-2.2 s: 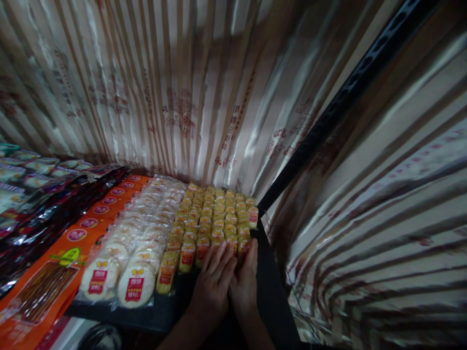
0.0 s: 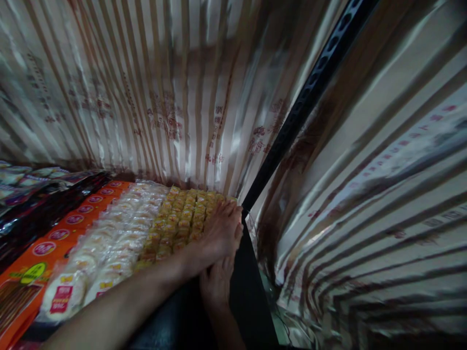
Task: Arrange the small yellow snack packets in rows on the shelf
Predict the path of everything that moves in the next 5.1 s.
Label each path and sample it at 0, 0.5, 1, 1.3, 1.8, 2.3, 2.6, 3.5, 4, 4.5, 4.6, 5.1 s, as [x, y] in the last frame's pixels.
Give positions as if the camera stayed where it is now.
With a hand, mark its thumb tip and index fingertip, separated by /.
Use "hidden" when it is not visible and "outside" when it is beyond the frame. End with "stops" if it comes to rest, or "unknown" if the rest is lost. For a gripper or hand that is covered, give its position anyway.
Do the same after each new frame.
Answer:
right hand: [203, 255]/[227, 238] [201, 254]/[228, 237] [200, 260]/[230, 243] [183, 280]/[188, 275] [173, 280]/[172, 277] [164, 282]/[162, 274] [156, 281]/[151, 270] outside outside outside outside outside

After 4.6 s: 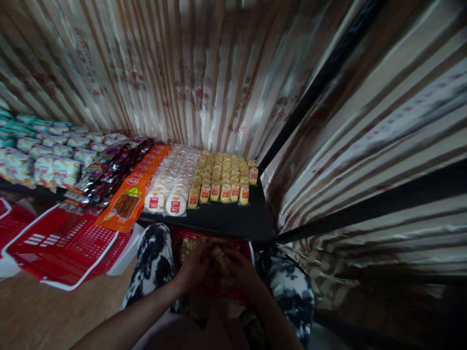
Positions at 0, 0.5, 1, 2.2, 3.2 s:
small yellow snack packet with red label: [219, 259] [229, 251] [233, 237] [265, 190] [259, 181]
left hand: [203, 260]/[212, 245] [218, 254]/[225, 246] [228, 235]/[226, 242] [265, 180]/[268, 173] [254, 169]/[257, 170]
right hand: [224, 259]/[223, 252] [242, 239]/[232, 240] [244, 229]/[236, 232] [263, 190]/[267, 187] [257, 180]/[260, 180]

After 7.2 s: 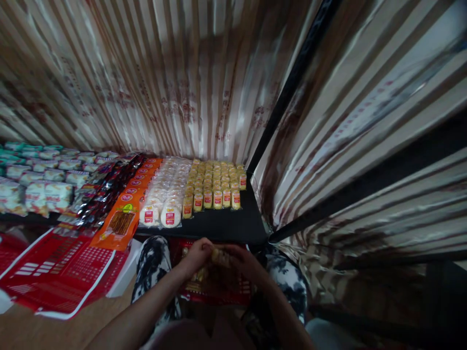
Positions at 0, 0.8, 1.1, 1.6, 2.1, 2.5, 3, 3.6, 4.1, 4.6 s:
small yellow snack packet with red label: [220, 257] [227, 244] [229, 239] [231, 226] [251, 203] [250, 189] [246, 189] stops
left hand: [211, 252]/[213, 251] [216, 245]/[218, 241] [217, 239]/[222, 239] [229, 224]/[229, 222] [244, 204]/[246, 202] [246, 202]/[247, 200] [243, 202]/[246, 202] [238, 213]/[244, 214] [232, 224]/[240, 225] [230, 225]/[237, 226]
right hand: [228, 257]/[221, 249] [238, 246]/[230, 236] [238, 239]/[231, 239] [237, 233]/[238, 226] [249, 209]/[254, 203] [249, 191]/[253, 188] [246, 189]/[249, 187] [247, 189]/[250, 186] [240, 206]/[246, 202] [239, 202]/[240, 202]

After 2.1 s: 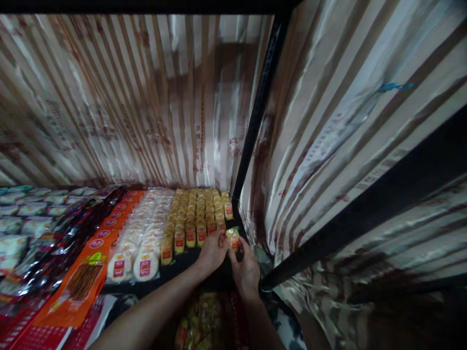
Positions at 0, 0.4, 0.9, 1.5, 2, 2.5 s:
small yellow snack packet with red label: [233, 239] [234, 220] [231, 220] stops
left hand: [226, 242]/[229, 238] [230, 238]/[232, 234] [227, 237]/[231, 237] [223, 251]/[230, 251] [216, 267]/[226, 267] [214, 269]/[223, 268]
right hand: [233, 247]/[239, 238] [233, 223]/[238, 218] [231, 220]/[234, 216] [231, 219]/[236, 214] [225, 242]/[232, 235] [224, 237]/[226, 235]

